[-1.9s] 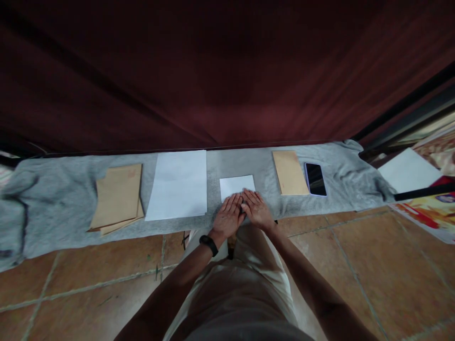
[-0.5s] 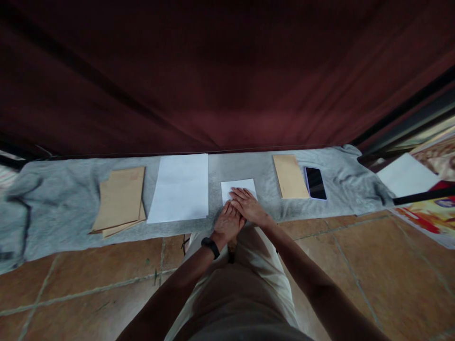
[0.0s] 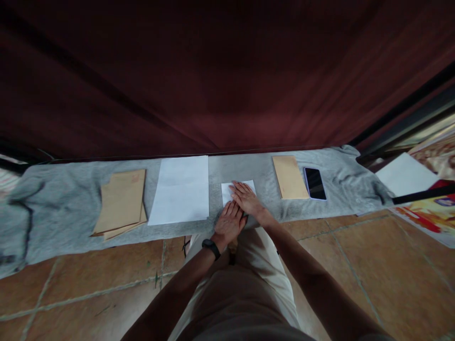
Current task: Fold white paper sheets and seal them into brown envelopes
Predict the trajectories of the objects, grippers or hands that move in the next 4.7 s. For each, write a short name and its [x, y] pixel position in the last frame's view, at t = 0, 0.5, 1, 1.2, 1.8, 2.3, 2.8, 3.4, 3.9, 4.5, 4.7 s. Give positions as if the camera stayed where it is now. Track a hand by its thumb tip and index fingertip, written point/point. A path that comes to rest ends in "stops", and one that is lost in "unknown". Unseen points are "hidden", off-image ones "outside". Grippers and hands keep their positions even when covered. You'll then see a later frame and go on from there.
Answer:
left hand: [245, 218]/[244, 206] [245, 218]/[244, 204] [240, 203]/[238, 190] [239, 199]/[236, 187] [231, 200]/[228, 188] [241, 203]/[241, 192] [236, 202]/[234, 190] [238, 201]/[238, 190] [240, 205]/[240, 193] stops
right hand: [233, 196]/[230, 188] [244, 201]/[243, 190] [245, 199]/[244, 188] [244, 200]/[245, 188] [246, 199]/[246, 187] [247, 199]/[247, 187] [247, 198]/[247, 187] [248, 198]/[248, 187] [244, 196]/[243, 186] [249, 188]/[248, 179] [250, 187]/[247, 180]

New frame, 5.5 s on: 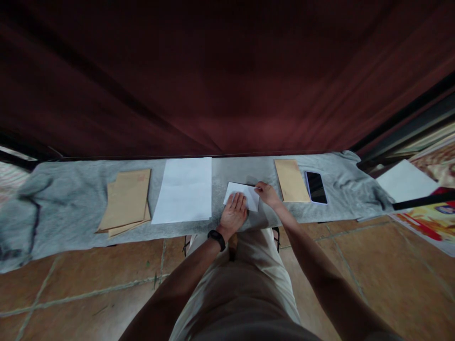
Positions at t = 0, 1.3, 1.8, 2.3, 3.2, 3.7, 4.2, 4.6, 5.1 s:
left hand: [246, 210]/[246, 198] [248, 213]/[250, 203] [242, 209]/[244, 197] [245, 196]/[245, 186] [235, 196]/[236, 187] [241, 201]/[242, 191] [240, 203]/[238, 190] [236, 203]/[236, 191] [237, 207]/[242, 196]
right hand: [257, 189]/[253, 190] [260, 189]/[257, 187] [246, 204]/[245, 194] [250, 203]/[249, 194] [259, 203]/[258, 193] [254, 204]/[252, 193] [252, 206]/[251, 195] [257, 207]/[256, 196] [260, 208]/[257, 196]

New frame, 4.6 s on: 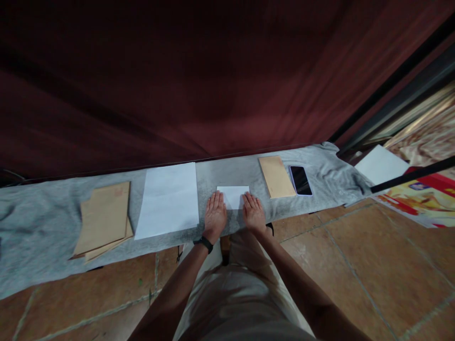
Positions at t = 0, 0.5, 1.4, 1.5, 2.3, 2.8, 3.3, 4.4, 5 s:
left hand: [223, 207]/[223, 194] [225, 211]/[228, 199] [233, 219]/[231, 206] [231, 220]/[229, 207] [229, 221]/[227, 207] [228, 221]/[228, 208] [231, 209]/[230, 196] [231, 203]/[226, 191] [226, 204]/[224, 192]
right hand: [245, 208]/[243, 196] [248, 209]/[244, 196] [240, 218]/[239, 205] [242, 219]/[241, 205] [242, 214]/[240, 201] [242, 203]/[241, 193] [243, 202]/[243, 191] [237, 201]/[236, 191] [246, 200]/[246, 190]

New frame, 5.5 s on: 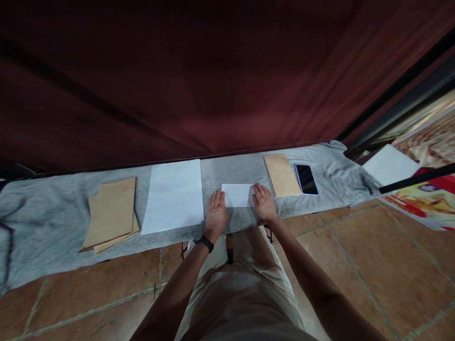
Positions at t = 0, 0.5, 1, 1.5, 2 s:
folded white paper: [238, 195] [239, 195] [240, 200] [241, 193] [245, 189]
left hand: [221, 206]/[224, 194] [222, 210]/[225, 197] [222, 210]/[225, 198] [223, 207]/[222, 195] [230, 203]/[229, 194]
right hand: [254, 197]/[253, 187] [251, 190]/[247, 184] [254, 193]/[249, 193] [253, 196]/[256, 198] [252, 200]/[255, 203]

